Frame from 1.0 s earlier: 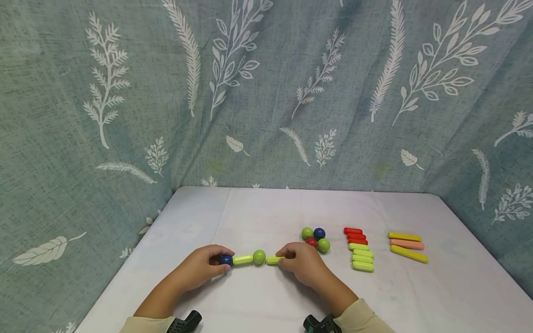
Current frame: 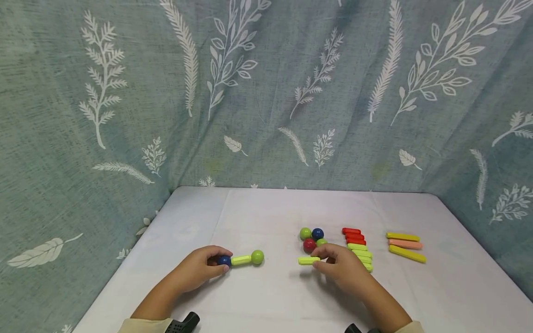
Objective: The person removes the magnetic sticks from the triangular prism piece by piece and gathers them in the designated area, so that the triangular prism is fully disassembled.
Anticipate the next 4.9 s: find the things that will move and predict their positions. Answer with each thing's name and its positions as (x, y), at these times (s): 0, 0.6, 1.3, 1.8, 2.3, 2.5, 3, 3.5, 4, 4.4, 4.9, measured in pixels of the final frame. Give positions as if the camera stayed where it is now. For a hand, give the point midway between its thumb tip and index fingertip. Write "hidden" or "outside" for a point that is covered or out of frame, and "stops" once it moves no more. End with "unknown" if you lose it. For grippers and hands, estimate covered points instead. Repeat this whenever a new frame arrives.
short lime-green magnetic stick: (309, 261) (343, 263) (360, 266) stops
green magnetic ball: (257, 257) (257, 257) (257, 257) (257, 257) (257, 257) (257, 257) (257, 257) (257, 257) (257, 257) (260, 264) (261, 268)
right hand: (301, 261) (334, 264) (351, 266) (352, 268) (351, 268) (351, 267) (321, 266) (285, 260) (255, 258) (247, 265) (245, 268)

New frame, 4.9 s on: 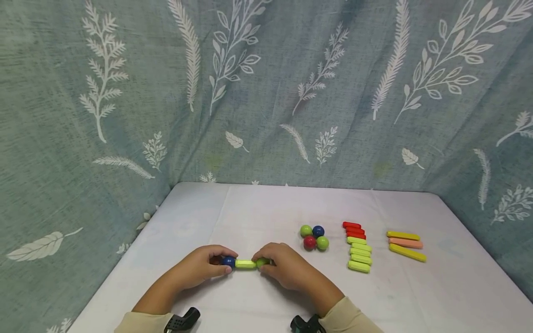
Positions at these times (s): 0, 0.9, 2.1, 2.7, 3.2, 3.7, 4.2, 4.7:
green magnetic ball: (262, 265) (279, 264) (318, 260) (324, 254) stops
right hand: (246, 264) (264, 264) (304, 259) (311, 253) (306, 247) (268, 269) (249, 266) (239, 265)

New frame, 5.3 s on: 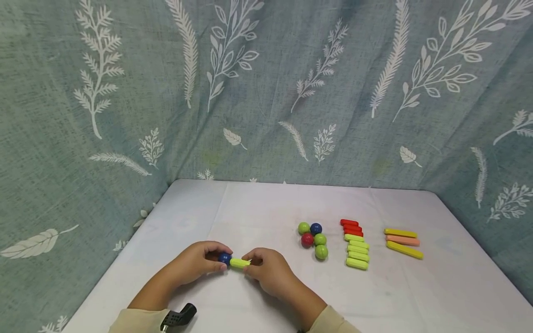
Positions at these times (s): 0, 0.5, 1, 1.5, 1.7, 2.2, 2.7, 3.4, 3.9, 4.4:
short lime-green magnetic stick: (240, 264) (243, 266) (245, 265) (250, 264) (256, 264) (268, 265) (285, 267) (307, 274) (322, 272) (340, 272)
right hand: (232, 266) (235, 268) (237, 267) (244, 266) (249, 267) (262, 266) (278, 269) (301, 274) (317, 273) (335, 274)

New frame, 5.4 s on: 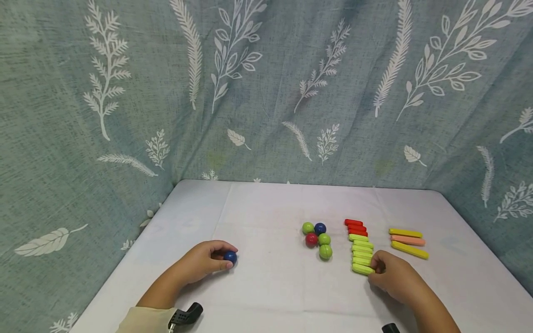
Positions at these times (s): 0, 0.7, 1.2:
dark blue magnetic ball: (231, 258) (253, 256) (298, 253)
left hand: (226, 257) (249, 256) (289, 254)
right hand: (358, 273) (356, 254) (349, 255)

